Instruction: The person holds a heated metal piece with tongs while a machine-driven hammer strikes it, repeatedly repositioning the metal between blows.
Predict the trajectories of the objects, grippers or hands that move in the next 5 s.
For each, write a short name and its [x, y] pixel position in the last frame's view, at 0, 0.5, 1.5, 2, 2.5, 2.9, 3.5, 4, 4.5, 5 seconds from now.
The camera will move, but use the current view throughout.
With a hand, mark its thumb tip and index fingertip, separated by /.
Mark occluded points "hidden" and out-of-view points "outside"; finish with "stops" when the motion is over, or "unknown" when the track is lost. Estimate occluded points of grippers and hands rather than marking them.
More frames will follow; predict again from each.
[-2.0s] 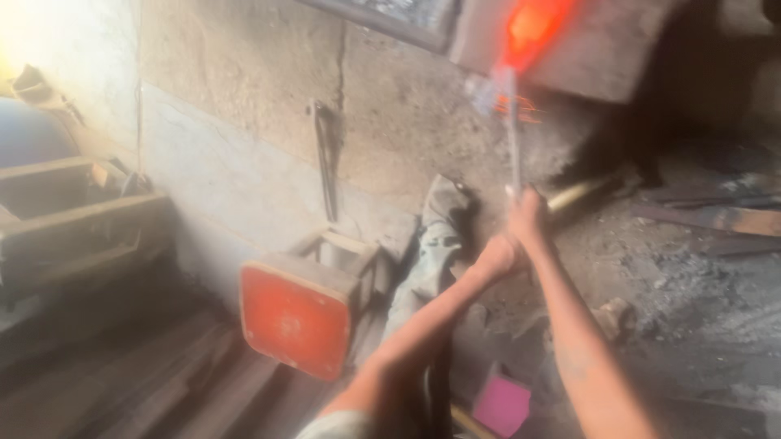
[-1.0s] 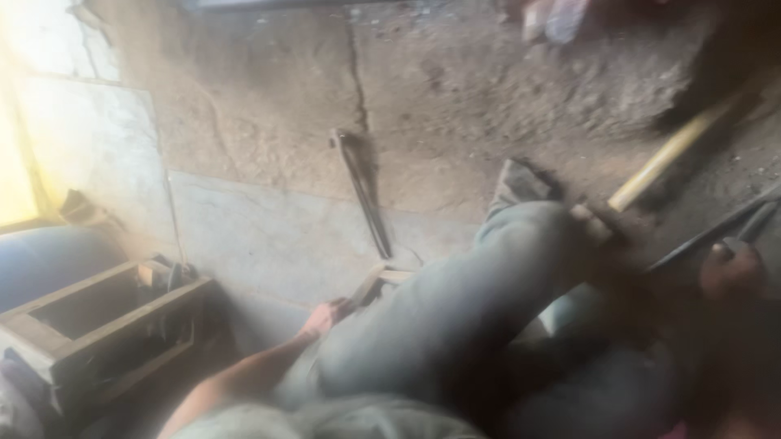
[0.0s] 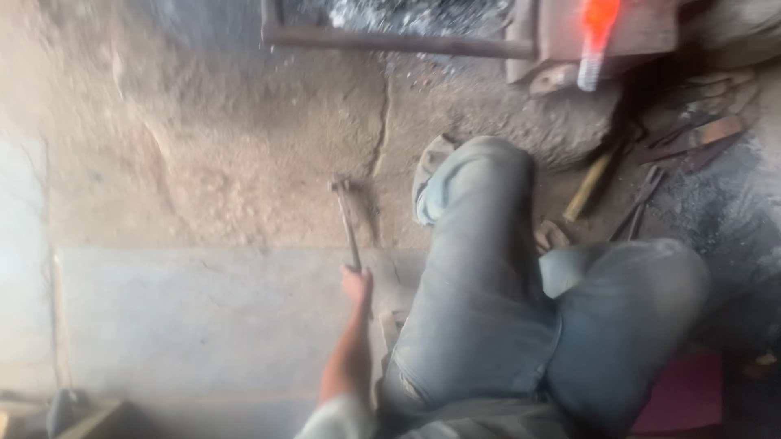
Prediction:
red-hot metal blade: [598, 27] [598, 27] [598, 27] outside outside outside outside outside outside outside
long iron tongs with curved jaws: [349, 232] [440, 175] [652, 145] [640, 142] [647, 144] [641, 123] [638, 122] [641, 15] outside outside
left hand: [367, 265]/[359, 267] [414, 202]/[406, 208] [652, 179]/[620, 175] [619, 196]/[618, 226] [615, 193]/[613, 220] [613, 189]/[611, 214] [605, 190]/[601, 212] [606, 106]/[585, 133] [531, 16]/[514, 44] outside/[472, 18]
right hand: [690, 287]/[700, 283] [531, 169]/[499, 153] [635, 136]/[634, 128] [594, 173]/[596, 176] [605, 156]/[600, 173] [598, 142]/[602, 153] [598, 143]/[591, 153] [646, 22]/[619, 47] outside outside

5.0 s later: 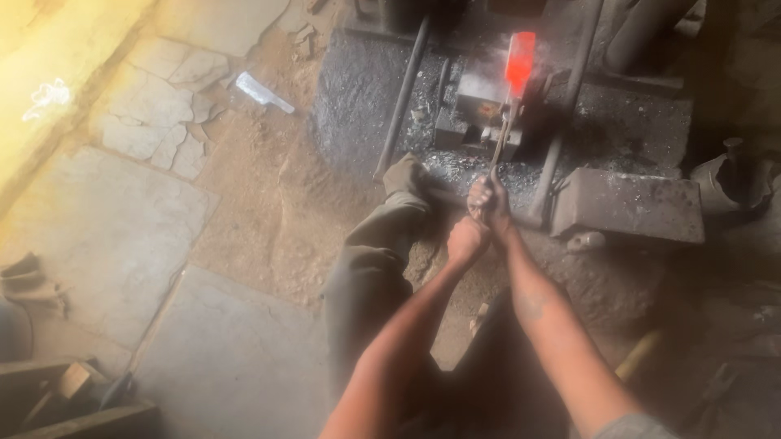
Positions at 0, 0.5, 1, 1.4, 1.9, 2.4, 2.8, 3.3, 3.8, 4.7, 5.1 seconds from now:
red-hot metal blade: [519, 66] [520, 65] [518, 64] [515, 65] [529, 73] [516, 73] [517, 84] [497, 98] [498, 99] [487, 111] [481, 109]
long iron tongs with curved jaws: [494, 165] [490, 153] [486, 152] [483, 153] [488, 158] [490, 165] [492, 174] [488, 187] [485, 193] [477, 211] [473, 208]
left hand: [479, 221]/[477, 231] [475, 204]/[469, 221] [471, 195]/[466, 215] [467, 195]/[463, 214] [474, 198]/[469, 216] [479, 213]/[475, 231] [485, 218]/[485, 241] [488, 239]/[488, 259] [485, 246]/[485, 267] [484, 269]/[481, 287] [481, 266]/[485, 287]
right hand: [494, 166]/[490, 184] [486, 153]/[484, 176] [484, 151]/[479, 172] [482, 151]/[477, 172] [489, 153]/[485, 175] [486, 164]/[485, 186] [487, 173]/[488, 193] [485, 190]/[486, 210] [483, 194]/[485, 216] [465, 220]/[476, 235] [457, 221]/[472, 231]

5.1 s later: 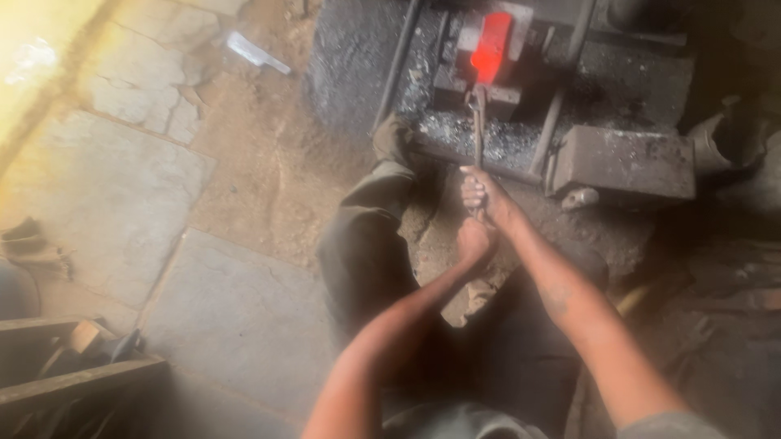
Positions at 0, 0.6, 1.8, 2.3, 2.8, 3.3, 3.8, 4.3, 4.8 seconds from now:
red-hot metal blade: [489, 51] [470, 58] [493, 70] [513, 65] [519, 56] [518, 42] [517, 37] [522, 32] [497, 24]
long iron tongs with curved jaws: [478, 159] [466, 160] [480, 161] [493, 156] [497, 147] [494, 131] [491, 123] [492, 121] [480, 121]
left hand: [485, 217]/[488, 239] [475, 224]/[474, 244] [480, 219]/[481, 241] [488, 209]/[484, 227] [490, 202]/[488, 223] [486, 181]/[483, 204] [485, 175]/[481, 196] stops
right hand: [462, 171]/[477, 182] [453, 178]/[461, 186] [487, 164]/[479, 187] [493, 153]/[488, 176] [495, 145]/[490, 168] [493, 129]/[488, 153] [490, 121]/[485, 145] [491, 118]/[487, 143] [479, 118]/[478, 142]

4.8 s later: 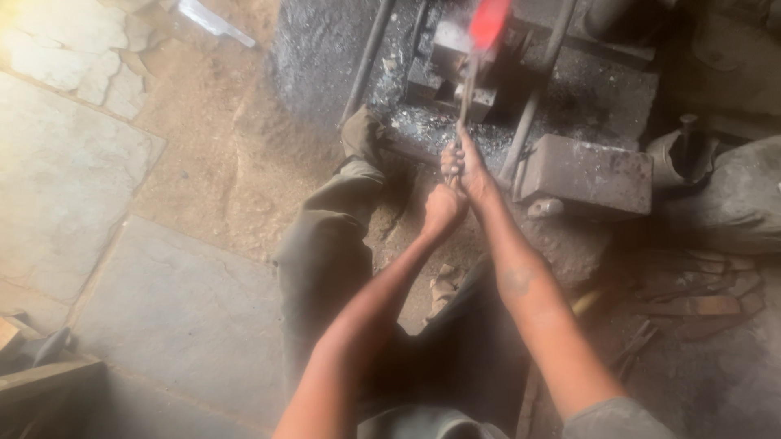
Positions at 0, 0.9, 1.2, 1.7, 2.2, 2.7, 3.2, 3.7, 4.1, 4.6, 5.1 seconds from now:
red-hot metal blade: [487, 23] [469, 34] [469, 42] [481, 57] [488, 56] [505, 44] [516, 46] [525, 42] stops
long iron tongs with curved jaws: [463, 124] [448, 143] [450, 153] [459, 162] [465, 165] [475, 152] [481, 148] [487, 138] [487, 136] [485, 127] [490, 124]
left hand: [459, 181]/[455, 201] [442, 203]/[439, 224] [440, 211]/[438, 233] [442, 223]/[439, 244] [450, 224]/[445, 242] [456, 210]/[450, 229] [458, 200]/[452, 220] [462, 190]/[453, 206] [460, 186]/[452, 200] [463, 178]/[453, 193] [465, 178]/[455, 194]
right hand: [461, 120]/[458, 146] [444, 144]/[441, 169] [447, 153]/[442, 178] [455, 162]/[449, 186] [462, 160]/[455, 185] [469, 150]/[462, 175] [474, 144]/[468, 168] [481, 132]/[473, 158] [481, 130]/[471, 154] [480, 122]/[470, 148] [483, 121]/[474, 146]

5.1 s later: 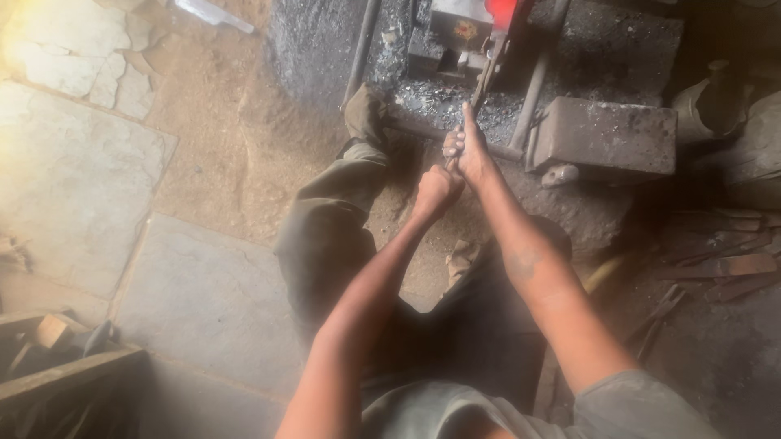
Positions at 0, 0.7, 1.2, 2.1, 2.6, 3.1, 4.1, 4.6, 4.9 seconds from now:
red-hot metal blade: [502, 12] [511, 4] outside outside [478, 7] [476, 19] [469, 31] [572, 40] [589, 77]
long iron tongs with curved jaws: [475, 105] [477, 95] [471, 87] [463, 98] [458, 120] [455, 136] [452, 149] [516, 153] [528, 175]
left hand: [453, 163]/[446, 180] [453, 151]/[445, 167] [456, 142]/[448, 163] [453, 150]/[442, 168] [451, 178]/[448, 198] [448, 194]/[446, 214] [450, 213]/[452, 235] [494, 212]/[491, 230] [503, 232]/[494, 233]
right hand: [468, 102]/[461, 129] [470, 93]/[462, 120] [465, 84]/[458, 108] [457, 91]/[453, 118] [450, 117]/[448, 143] [447, 134]/[446, 159] [443, 151]/[448, 178] [508, 150]/[501, 161] [511, 171]/[508, 187]

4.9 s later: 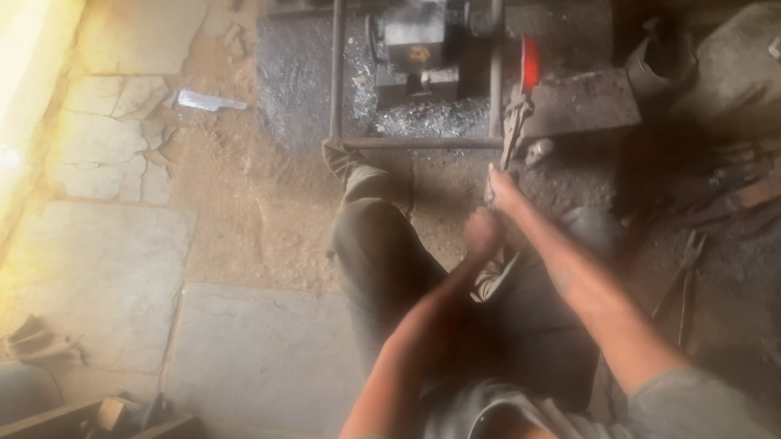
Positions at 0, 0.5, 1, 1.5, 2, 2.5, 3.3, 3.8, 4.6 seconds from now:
red-hot metal blade: [528, 63] [431, 25] [400, 8] [392, 25] [385, 27] [378, 12] [371, 8] [371, 6] [367, 17]
long iron tongs with curved jaws: [504, 161] [447, 140] [421, 118] [411, 116] [409, 115] [399, 114] [398, 111] [397, 110] [402, 122]
left hand: [496, 217]/[488, 220] [469, 195]/[455, 198] [433, 169]/[439, 185] [424, 159]/[432, 177] [426, 157]/[437, 175] [417, 154]/[426, 173] [416, 151]/[426, 170] [416, 149]/[424, 169] [419, 165]/[426, 183]
right hand: [489, 162]/[490, 176] [438, 148]/[446, 158] [416, 128]/[422, 144] [404, 134]/[410, 138] [403, 134]/[407, 138] [394, 134]/[399, 138] [394, 131]/[399, 135] [394, 131]/[399, 135] [398, 143]/[403, 146]

